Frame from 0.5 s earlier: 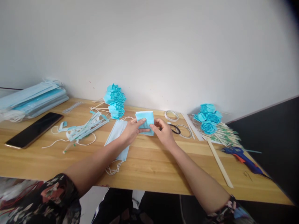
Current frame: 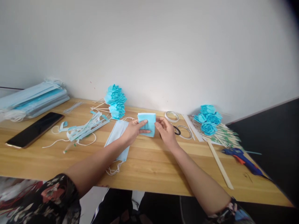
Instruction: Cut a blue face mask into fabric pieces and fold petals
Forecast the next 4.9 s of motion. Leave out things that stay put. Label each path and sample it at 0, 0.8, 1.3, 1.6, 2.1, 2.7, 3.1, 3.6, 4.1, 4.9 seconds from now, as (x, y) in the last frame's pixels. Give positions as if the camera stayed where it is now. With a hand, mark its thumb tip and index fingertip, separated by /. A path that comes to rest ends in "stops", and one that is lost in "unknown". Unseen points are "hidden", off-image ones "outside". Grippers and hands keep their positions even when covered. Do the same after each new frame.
folded blue mask fabric: (147, 124) (155, 127) (154, 129) (154, 129) (154, 129) (152, 126) (153, 126) (146, 121) (147, 121) (144, 118)
left hand: (148, 121)/(151, 120) (153, 128)/(154, 130) (154, 130)/(154, 133) (155, 130)/(154, 134) (155, 129)/(152, 133) (153, 125)/(155, 125) (155, 126)/(155, 126) (148, 119)/(149, 118) (148, 120)/(149, 119) (143, 116)/(142, 115)
right hand: (156, 122)/(154, 121) (154, 125)/(156, 118) (157, 123)/(155, 126) (157, 124)/(155, 126) (158, 123)/(155, 124) (155, 123)/(156, 126) (162, 119)/(161, 126) (153, 124)/(154, 123) (159, 120)/(155, 124) (146, 130)/(147, 132)

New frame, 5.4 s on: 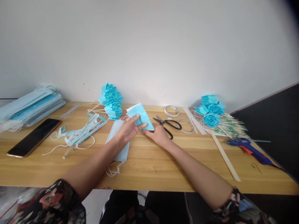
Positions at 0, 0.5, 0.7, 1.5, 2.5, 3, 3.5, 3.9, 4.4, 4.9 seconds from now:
folded blue mask fabric: (141, 117) (138, 116) (138, 116) (142, 119) (149, 125) (135, 115) (133, 112) stops
black-handled scissors: (166, 124) (166, 124) (166, 124) (166, 124) (166, 124) (164, 127) (168, 118) (155, 128) (159, 129) (160, 139)
left hand: (140, 115)/(140, 114) (138, 114)/(136, 114) (138, 113)/(137, 113) (143, 117)/(144, 115) (151, 124)/(152, 124) (137, 113)/(137, 112) (132, 110)/(130, 110) stops
right hand: (143, 130)/(148, 134) (148, 123)/(150, 129) (149, 122)/(150, 129) (153, 120)/(154, 126) (158, 117)/(159, 125) (167, 122)/(169, 120) (162, 123)/(161, 114) (155, 120)/(147, 125) (155, 129)/(149, 128) (172, 119)/(172, 119)

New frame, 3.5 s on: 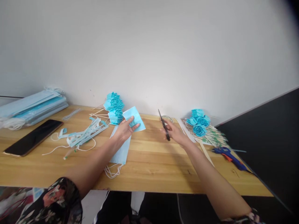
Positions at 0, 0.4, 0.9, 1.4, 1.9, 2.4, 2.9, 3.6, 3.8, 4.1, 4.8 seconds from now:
black-handled scissors: (164, 126) (153, 133) (156, 136) (156, 145) (156, 145) (156, 145) (156, 145) (154, 145) (161, 141) (159, 133) (155, 140)
small pale mask scrap: (165, 127) (165, 127) (165, 127) (165, 126) (157, 125) (105, 123) (101, 137) stops
right hand: (159, 130)/(158, 122) (153, 127)/(146, 131) (154, 134)/(148, 133) (167, 127)/(167, 128) (160, 125)/(160, 128) (109, 120)/(105, 121) (161, 131)/(156, 127) (160, 151)/(154, 140) (161, 142)/(158, 132) (160, 124)/(151, 128) (155, 132)/(145, 135)

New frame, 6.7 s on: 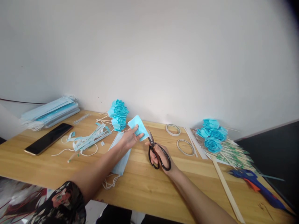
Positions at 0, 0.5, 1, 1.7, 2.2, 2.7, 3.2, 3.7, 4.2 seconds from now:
left hand: (139, 126)/(138, 125) (139, 125)/(137, 124) (138, 125)/(137, 124) (141, 126)/(140, 125) (142, 127)/(142, 127) stops
right hand: (155, 145)/(146, 144) (154, 145)/(146, 144) (153, 144)/(145, 144) (159, 143)/(145, 140) (159, 143)/(145, 140) (157, 143)/(148, 137) (157, 144)/(149, 136) (156, 144)/(149, 136) (155, 144)/(150, 134)

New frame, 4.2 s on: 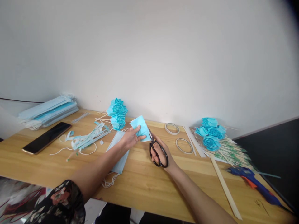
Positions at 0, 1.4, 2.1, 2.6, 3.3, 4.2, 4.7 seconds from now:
left hand: (141, 126)/(141, 125) (147, 130)/(146, 129) stops

